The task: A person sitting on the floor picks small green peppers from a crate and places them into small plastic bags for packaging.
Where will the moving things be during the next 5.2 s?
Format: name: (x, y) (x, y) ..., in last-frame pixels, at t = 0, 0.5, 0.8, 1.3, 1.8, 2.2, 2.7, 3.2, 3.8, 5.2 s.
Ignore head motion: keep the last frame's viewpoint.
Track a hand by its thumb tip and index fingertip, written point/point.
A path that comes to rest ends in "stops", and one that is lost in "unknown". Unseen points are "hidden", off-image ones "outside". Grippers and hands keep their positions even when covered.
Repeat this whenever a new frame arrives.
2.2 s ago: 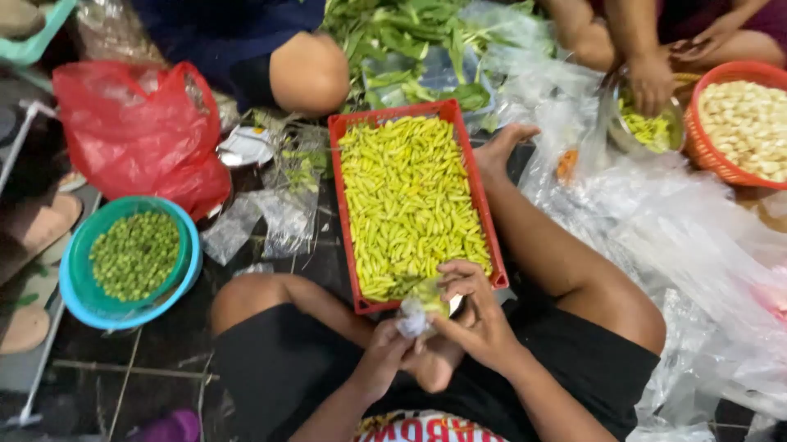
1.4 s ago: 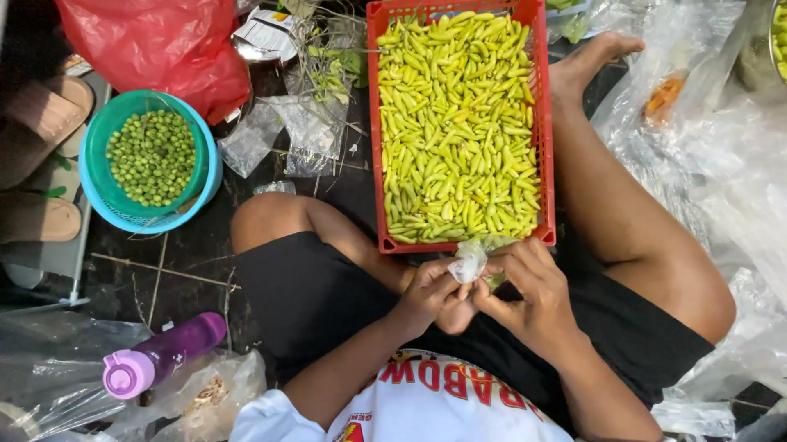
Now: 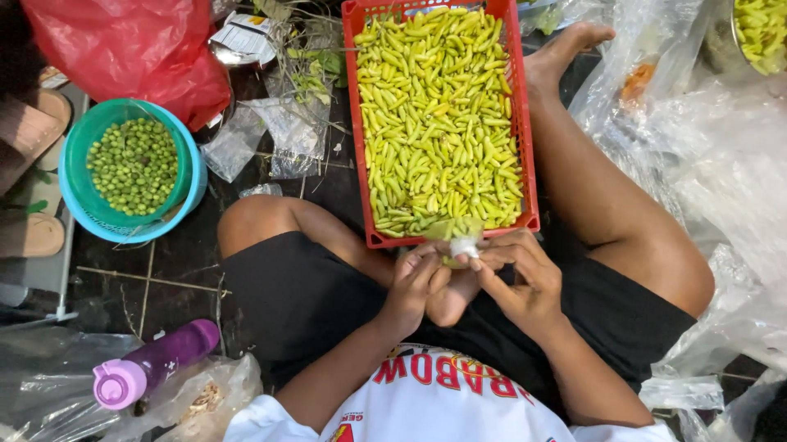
small knotted bag of green peppers: (457, 243) (450, 252) (472, 266) (470, 261) (464, 268) (540, 230) (658, 127) stops
narrow clear plastic bag: hidden hidden hidden hidden hidden hidden hidden hidden (485, 177) (414, 279)
left hand: (440, 253)/(451, 253) (432, 267)/(445, 260) (444, 284)/(463, 265) (462, 284)/(465, 287) (455, 291)/(462, 278) (415, 263)/(407, 224) (407, 265)/(416, 252) (409, 263)/(419, 263) (398, 258)/(406, 253) (401, 269)/(408, 273)
right hand: (472, 259)/(477, 256) (476, 276)/(480, 272) (501, 279)/(507, 271) (487, 305)/(496, 305) (482, 309)/(491, 309) (617, 205)/(622, 213) (745, 112)/(750, 99) (562, 109)/(576, 95) (505, 270)/(488, 237) (436, 285)/(411, 214)

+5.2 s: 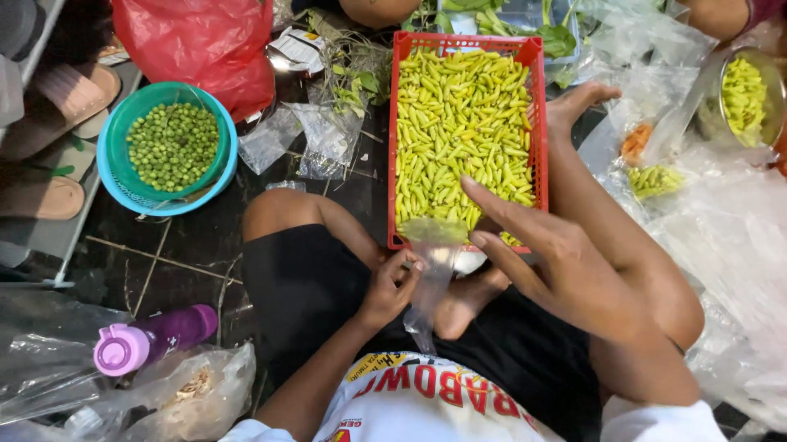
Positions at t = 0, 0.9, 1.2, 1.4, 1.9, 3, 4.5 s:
narrow clear plastic bag: (429, 276) (452, 249) (442, 150) (425, 174) (383, 198) (379, 195) (382, 191)
left hand: (419, 265)/(423, 271) (402, 271)/(389, 231) (412, 262)/(411, 237) (416, 256)/(417, 245) (400, 255)/(404, 267) (406, 235)/(407, 237) (433, 222)/(425, 206)
right hand: (480, 250)/(467, 183) (488, 217)/(482, 206) (454, 224)/(455, 205) (418, 247)/(410, 233) (429, 237)/(422, 238) (435, 199)/(438, 181) (454, 223)/(437, 191)

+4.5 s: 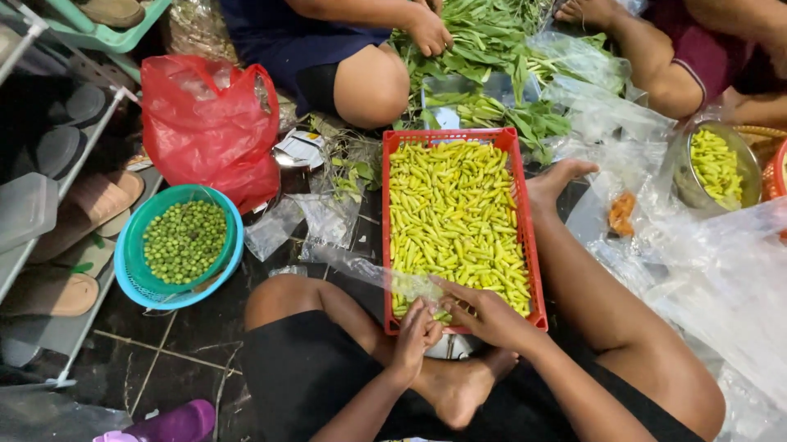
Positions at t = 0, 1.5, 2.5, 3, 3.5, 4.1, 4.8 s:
narrow clear plastic bag: (379, 275) (402, 253) (404, 249) (404, 251) (404, 241) (414, 248) (394, 260)
handful of small green peppers: hidden (495, 254) (481, 257) (477, 252) (468, 267) hidden hidden
left hand: (429, 305)/(422, 287) (436, 284)/(438, 282) (452, 280)/(458, 275) (455, 287)/(460, 277) (446, 290)/(450, 277) (447, 293)/(458, 282) (441, 289)/(439, 284)
right hand: (447, 309)/(429, 277) (481, 239)/(480, 239) (472, 273)/(459, 252) (472, 268)/(461, 253) (465, 273)/(453, 261) (467, 276)/(470, 268) (490, 289)/(458, 238)

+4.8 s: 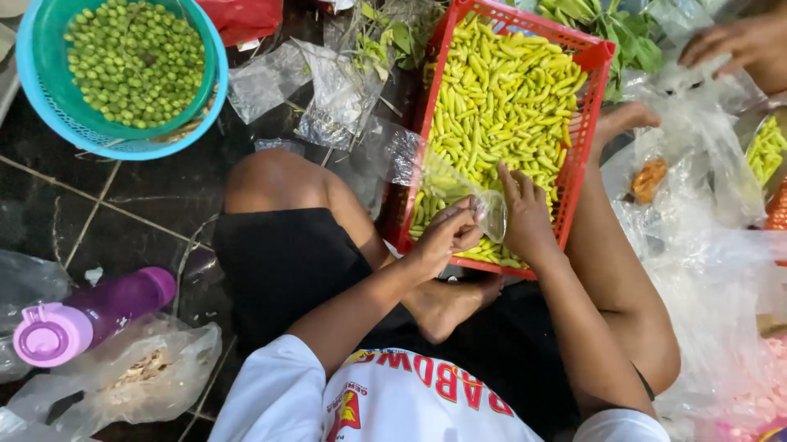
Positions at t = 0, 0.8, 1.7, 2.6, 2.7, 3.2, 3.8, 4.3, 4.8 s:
handful of small green peppers: hidden (557, 199) (509, 211) (509, 195) (508, 195) (500, 188) hidden hidden hidden
left hand: (479, 221)/(480, 217) (475, 212)/(476, 220) (481, 223)/(492, 213) (487, 225)/(502, 214) (487, 224)/(501, 219) (480, 219)/(496, 211) (471, 213)/(492, 208) (470, 211)/(491, 206) (474, 209)/(488, 212)
right hand: (514, 228)/(502, 164) (542, 203)/(535, 191) (513, 225)/(501, 192) (507, 213)/(507, 183) (505, 219)/(507, 185) (519, 205)/(504, 180) (545, 188)/(540, 157) (496, 237)/(520, 205) (548, 216)/(548, 195)

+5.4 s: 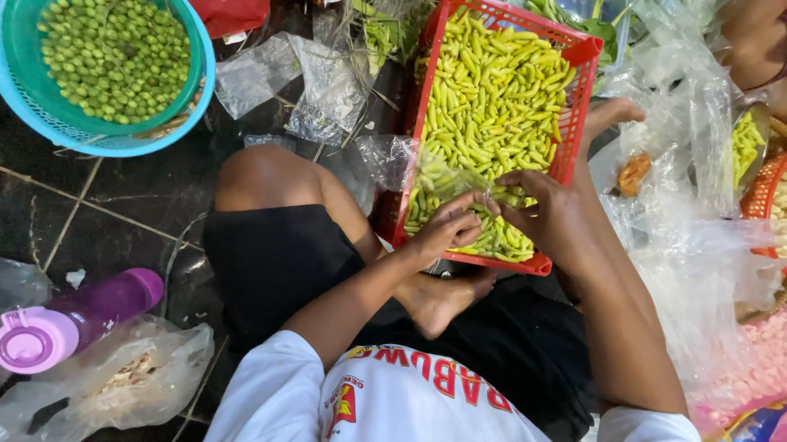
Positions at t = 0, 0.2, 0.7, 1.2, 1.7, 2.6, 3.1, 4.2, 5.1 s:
narrow clear plastic bag: (428, 172) (428, 183) (431, 195) (428, 207) (431, 205) (428, 200) (432, 200) (432, 204) (441, 199)
left hand: (480, 219)/(500, 207) (481, 224)/(499, 213) (487, 226)/(507, 213) (490, 231)/(510, 224) (489, 233)/(503, 229) (472, 219)/(485, 219) (469, 218)/(484, 218) (468, 222)/(485, 224) (463, 211)/(484, 218)
right hand: (495, 209)/(499, 178) (503, 220)/(499, 188) (509, 224)/(505, 188) (513, 224)/(505, 203) (514, 219)/(509, 203) (485, 290)/(482, 281) (458, 256)/(459, 253) (518, 217)/(515, 208) (509, 212)/(507, 188)

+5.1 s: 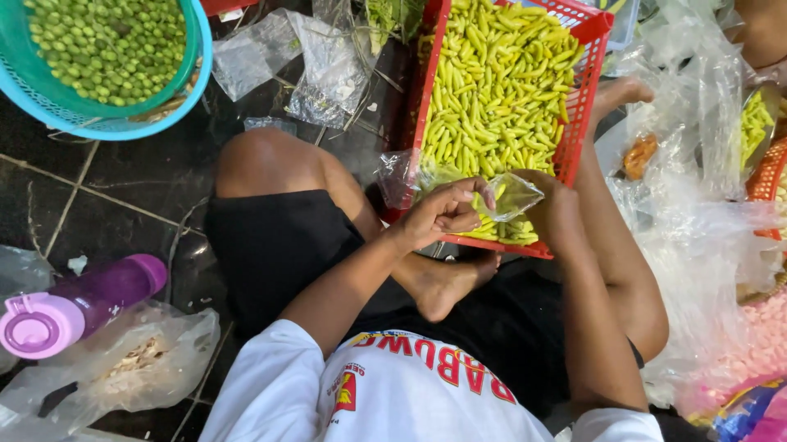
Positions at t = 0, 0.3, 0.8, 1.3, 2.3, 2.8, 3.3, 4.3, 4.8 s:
narrow clear plastic bag: (449, 184) (452, 188) (449, 189) (459, 182) (466, 186) (463, 182) (468, 188) (522, 200) (505, 229)
handful of small green peppers: hidden (582, 179) (514, 207) hidden hidden hidden hidden hidden hidden
single small green pepper: hidden hidden (484, 287) (484, 287) hidden hidden (551, 228) hidden hidden
left hand: (472, 197)/(493, 203) (474, 199)/(492, 213) (477, 201)/(495, 215) (476, 196)/(492, 213) (470, 197)/(495, 204) (466, 194)/(490, 200) (468, 203)/(492, 205) (449, 193)/(493, 160) (486, 225)/(507, 208)
right hand: (516, 197)/(514, 173) (592, 203)/(592, 183) (531, 223)/(520, 202) (572, 225)/(563, 210) (453, 309)/(465, 306) (458, 293)/(469, 290) (545, 223)/(547, 218) (609, 216)/(602, 210) (571, 288)/(548, 270)

